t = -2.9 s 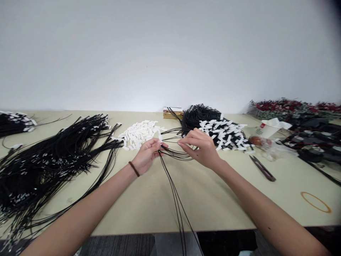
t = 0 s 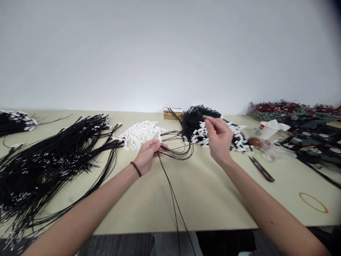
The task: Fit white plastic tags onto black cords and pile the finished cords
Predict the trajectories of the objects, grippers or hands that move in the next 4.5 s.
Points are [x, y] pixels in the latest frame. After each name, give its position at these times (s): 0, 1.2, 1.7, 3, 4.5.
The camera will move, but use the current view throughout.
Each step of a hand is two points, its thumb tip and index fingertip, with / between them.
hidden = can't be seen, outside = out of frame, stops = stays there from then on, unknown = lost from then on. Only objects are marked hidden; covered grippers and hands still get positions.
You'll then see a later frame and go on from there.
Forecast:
black cord bundle with white tags: [175, 153] [175, 153] [176, 156] [172, 146] [176, 155]
left hand: [163, 142]/[164, 146] [165, 142]/[163, 145] [171, 147]/[167, 150] [166, 142]/[165, 147] [166, 143]/[166, 147]
right hand: [205, 123]/[201, 120] [180, 144]/[182, 150] [175, 148]/[174, 152] [169, 158]/[164, 160] [180, 145]/[178, 147]

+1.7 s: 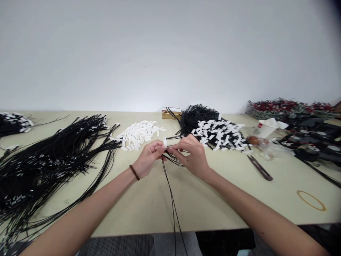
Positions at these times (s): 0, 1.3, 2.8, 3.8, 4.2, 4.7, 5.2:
black cord bundle with white tags: [173, 156] [170, 146] [174, 155] [174, 156] [175, 159] [174, 158] [169, 139]
left hand: [168, 147]/[165, 150] [163, 142]/[162, 147] [163, 143]/[163, 147] [164, 144]/[162, 148] [166, 146]/[165, 150] [166, 145]/[165, 149] [158, 139]/[157, 142]
right hand: [172, 148]/[171, 152] [167, 158]/[162, 160] [177, 145]/[175, 147] [177, 146]/[174, 149] [175, 148]/[172, 153] [173, 149]/[170, 149] [168, 152]/[163, 153]

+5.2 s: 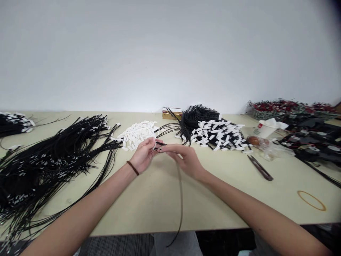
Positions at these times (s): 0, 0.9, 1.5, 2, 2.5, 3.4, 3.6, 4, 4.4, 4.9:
black cord bundle with white tags: [169, 139] [172, 152] [172, 152] [172, 151] [173, 153] [174, 154] [175, 154] [175, 152] [175, 129] [195, 119]
left hand: [158, 139]/[158, 142] [163, 142]/[162, 145] [164, 142]/[162, 145] [165, 143]/[162, 145] [165, 144]/[163, 146] [170, 147]/[168, 149] [170, 147]/[168, 149] [170, 149]/[172, 149] [146, 135]/[146, 133] [154, 138]/[152, 138]
right hand: [169, 152]/[163, 153] [176, 145]/[175, 149] [176, 145]/[177, 151] [176, 146]/[178, 152] [175, 146]/[178, 152] [172, 148]/[172, 153] [172, 149]/[172, 154] [175, 146]/[173, 146] [215, 116]/[211, 124] [251, 82]/[255, 87]

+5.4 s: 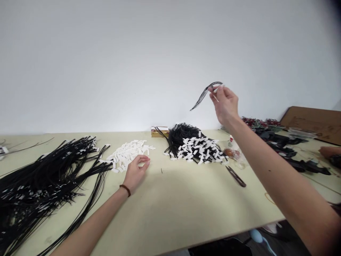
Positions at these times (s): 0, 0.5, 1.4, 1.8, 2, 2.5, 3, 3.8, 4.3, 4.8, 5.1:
black cord bundle with white tags: [207, 90] [183, 133] hidden hidden hidden hidden hidden hidden hidden hidden hidden
black cord bundle with white tags: hidden hidden hidden hidden hidden [96, 169] [104, 151] [170, 169] [172, 191] [168, 197] [164, 196]
left hand: [150, 162]/[148, 160] [150, 161]/[149, 160] [135, 163]/[137, 160] [129, 162]/[129, 160] [129, 162]/[131, 160] [97, 165]/[100, 163] [101, 151]/[104, 151] [164, 176]/[168, 170] [152, 160]/[156, 165] [158, 169]/[160, 170] [156, 169]/[158, 171]
right hand: [219, 88]/[212, 90] [182, 137]/[182, 139] [178, 153]/[175, 151] [167, 167]/[166, 168] [168, 168]/[168, 171] [167, 171]/[167, 175] [167, 170]/[166, 175] [176, 151]/[173, 154] [159, 177]/[157, 182] [157, 160]/[156, 161] [147, 154]/[147, 150]

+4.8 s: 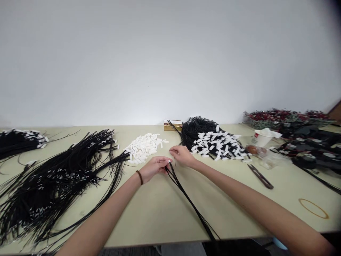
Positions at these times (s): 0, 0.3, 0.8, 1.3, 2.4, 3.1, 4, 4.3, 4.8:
black cord bundle with white tags: [182, 189] [178, 188] [179, 191] [181, 198] [180, 200] [178, 198] [181, 193] stops
small white plastic tag: hidden [159, 145] [171, 157] [173, 162] [172, 163] [171, 161] [169, 156] [167, 154] [165, 153]
left hand: [171, 161]/[173, 163] [170, 161]/[172, 164] [169, 161]/[170, 164] [173, 163]/[171, 167] [174, 165]/[172, 171] [171, 162]/[169, 166] [171, 158]/[169, 163] [169, 157]/[168, 161] [168, 156]/[166, 160]
right hand: [170, 152]/[169, 154] [160, 146]/[160, 143] [173, 155]/[169, 156] [177, 160]/[174, 163] [175, 163]/[175, 164] [176, 167]/[173, 166] [190, 145]/[185, 147] [215, 130]/[213, 131] [180, 160]/[180, 162]

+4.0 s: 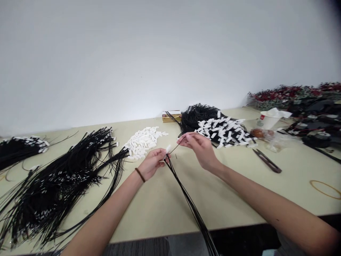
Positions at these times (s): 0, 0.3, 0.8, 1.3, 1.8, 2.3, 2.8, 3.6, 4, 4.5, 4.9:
right hand: [188, 136]/[183, 138] [215, 117]/[213, 118] [179, 152]/[179, 154] [179, 152]/[180, 155] [180, 152]/[181, 157] [178, 154]/[178, 157] [178, 153]/[179, 157] [174, 162]/[168, 162] [175, 163]/[171, 164] [174, 160]/[169, 161] [207, 122]/[203, 126]

